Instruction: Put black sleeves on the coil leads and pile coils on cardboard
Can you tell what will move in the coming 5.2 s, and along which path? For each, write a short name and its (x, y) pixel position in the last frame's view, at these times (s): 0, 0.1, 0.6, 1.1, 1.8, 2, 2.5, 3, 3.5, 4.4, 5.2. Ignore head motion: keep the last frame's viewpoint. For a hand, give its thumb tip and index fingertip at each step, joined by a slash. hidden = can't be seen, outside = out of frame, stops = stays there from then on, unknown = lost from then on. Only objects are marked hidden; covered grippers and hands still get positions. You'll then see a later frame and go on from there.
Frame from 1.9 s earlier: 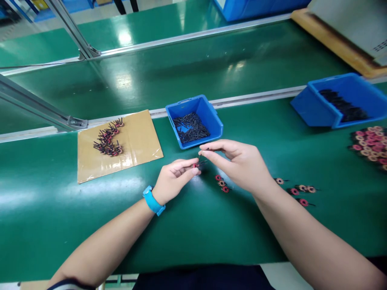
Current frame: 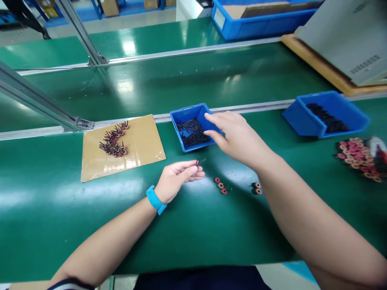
red wire-wound coil: (197, 164) (197, 165) (199, 168) (184, 166) (118, 156) (121, 154) stops
red wire-wound coil: (217, 180) (217, 180) (217, 180) (217, 180) (217, 180) (217, 180) (214, 178) (194, 171) stops
thin black sleeves: (198, 162) (199, 162) (198, 164) (185, 162) hidden hidden hidden hidden hidden hidden hidden
thin black sleeves: hidden hidden hidden hidden hidden (188, 125) (196, 122) (206, 160) (202, 161) (201, 165) (201, 164)
left hand: (199, 169)/(198, 163) (199, 169)/(199, 162) (202, 173)/(200, 165) (188, 173)/(183, 164) (128, 158)/(111, 163) (179, 175)/(174, 169) (218, 184)/(219, 177) (195, 171)/(194, 168) stops
right hand: (207, 132)/(199, 123) (202, 140)/(195, 135) (197, 164)/(199, 168) (196, 137)/(189, 133) (193, 130)/(190, 133) (191, 124)/(187, 126) (197, 119)/(191, 121) (210, 158)/(209, 157) (206, 157)/(207, 156) (203, 161)/(202, 160) (211, 160)/(200, 159)

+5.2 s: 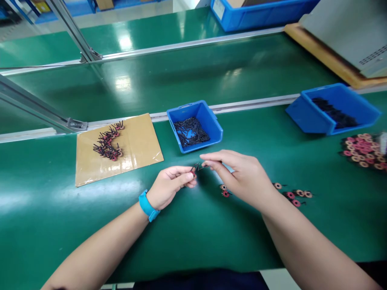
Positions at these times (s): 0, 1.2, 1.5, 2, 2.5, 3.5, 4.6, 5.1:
red wire-wound coil: (193, 172) (193, 173) (194, 173) (194, 174) (194, 174) (118, 164) (117, 155) (117, 155)
red wire-wound coil: (226, 193) (226, 193) (226, 193) (226, 193) (226, 193) (226, 193) (198, 177) (190, 168)
thin black sleeves: (199, 167) (198, 167) (196, 168) (195, 170) (195, 170) (117, 160) hidden hidden
thin black sleeves: hidden hidden hidden hidden hidden hidden (196, 121) (202, 160)
left hand: (194, 175)/(194, 171) (195, 176)/(194, 170) (194, 176)/(193, 169) (196, 177)/(191, 172) (196, 178)/(192, 172) (124, 164)/(116, 164) (204, 183)/(202, 174) (193, 173)/(190, 166)
right hand: (210, 162)/(198, 161) (209, 163)/(197, 163) (211, 163)/(198, 147) (199, 167)/(198, 164) (200, 170)/(198, 171) (183, 141)/(181, 142) (201, 123)/(196, 123) (204, 163)/(208, 162)

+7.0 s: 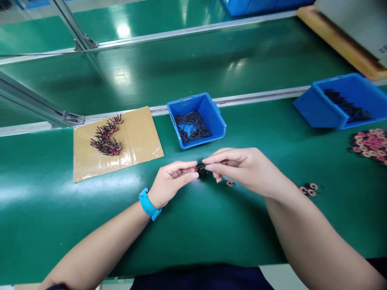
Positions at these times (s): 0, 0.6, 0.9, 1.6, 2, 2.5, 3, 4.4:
thin black sleeves: (201, 166) (208, 157) (209, 159) (203, 161) (196, 161) (195, 160) (196, 158) (198, 162)
left hand: (199, 177)/(197, 164) (192, 167)/(190, 161) (192, 167)/(189, 161) (193, 169)/(190, 163) (194, 169)/(191, 163) (192, 168)/(189, 162) (193, 170)/(189, 164) (196, 175)/(191, 167)
right hand: (206, 166)/(204, 166) (207, 158)/(205, 159) (212, 161)/(209, 164) (208, 162)/(201, 163) (202, 162)/(196, 161) (199, 162)/(194, 159) (196, 162)/(196, 163) (199, 164)/(198, 168)

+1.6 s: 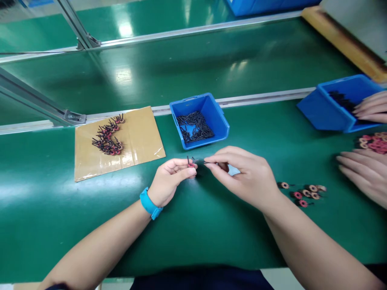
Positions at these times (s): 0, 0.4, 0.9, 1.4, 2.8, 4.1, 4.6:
thin black sleeves: (206, 163) (199, 162) (198, 161) (199, 159) (201, 163) (208, 157) (181, 161)
right hand: (211, 163)/(204, 164) (205, 163)/(199, 162) (201, 163)/(197, 160) (199, 163)/(198, 164) (201, 165)/(201, 169) (207, 159)/(207, 157) (203, 131)/(193, 130)

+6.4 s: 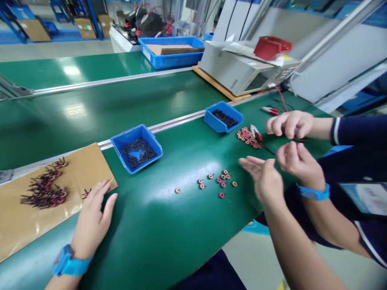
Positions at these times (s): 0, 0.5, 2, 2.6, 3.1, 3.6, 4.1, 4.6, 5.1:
tan wire-wound coil: (178, 191) (178, 191) (134, 182) (126, 182) (126, 182) (126, 183) (127, 183) (129, 182) (130, 182)
bunch of red and tan coils: (220, 181) (187, 186) (145, 197) stops
thin black sleeves: hidden hidden (136, 154) (135, 158) (130, 166) (130, 169) (128, 172) (126, 176) (122, 176)
left hand: (115, 196)/(114, 183) (159, 213)/(151, 189) (129, 187)/(130, 177) (121, 183)/(127, 179) (118, 183)/(126, 180) (119, 183)/(127, 180) (121, 182)/(127, 180) (123, 183)/(129, 179) (123, 184)/(130, 180)
right hand: (267, 163)/(240, 157) (194, 178)/(181, 173) (139, 155)/(135, 156) (137, 157)/(136, 157) (133, 167)/(132, 165) (133, 169)/(131, 168) (133, 171)/(130, 171) (130, 173)/(123, 176) (132, 173)/(119, 183)

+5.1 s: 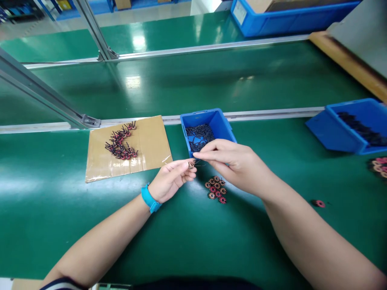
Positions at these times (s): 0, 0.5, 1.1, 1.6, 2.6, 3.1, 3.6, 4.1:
thin black sleeves: (195, 157) (200, 148) (203, 154) (197, 158) (193, 161) (192, 160) (189, 160) (192, 163)
right hand: (207, 158)/(190, 163) (210, 150)/(198, 151) (209, 151)/(204, 157) (206, 158)/(196, 160) (197, 161)/(193, 164) (196, 164)/(193, 168) (196, 164)/(189, 169) (197, 165)/(194, 171)

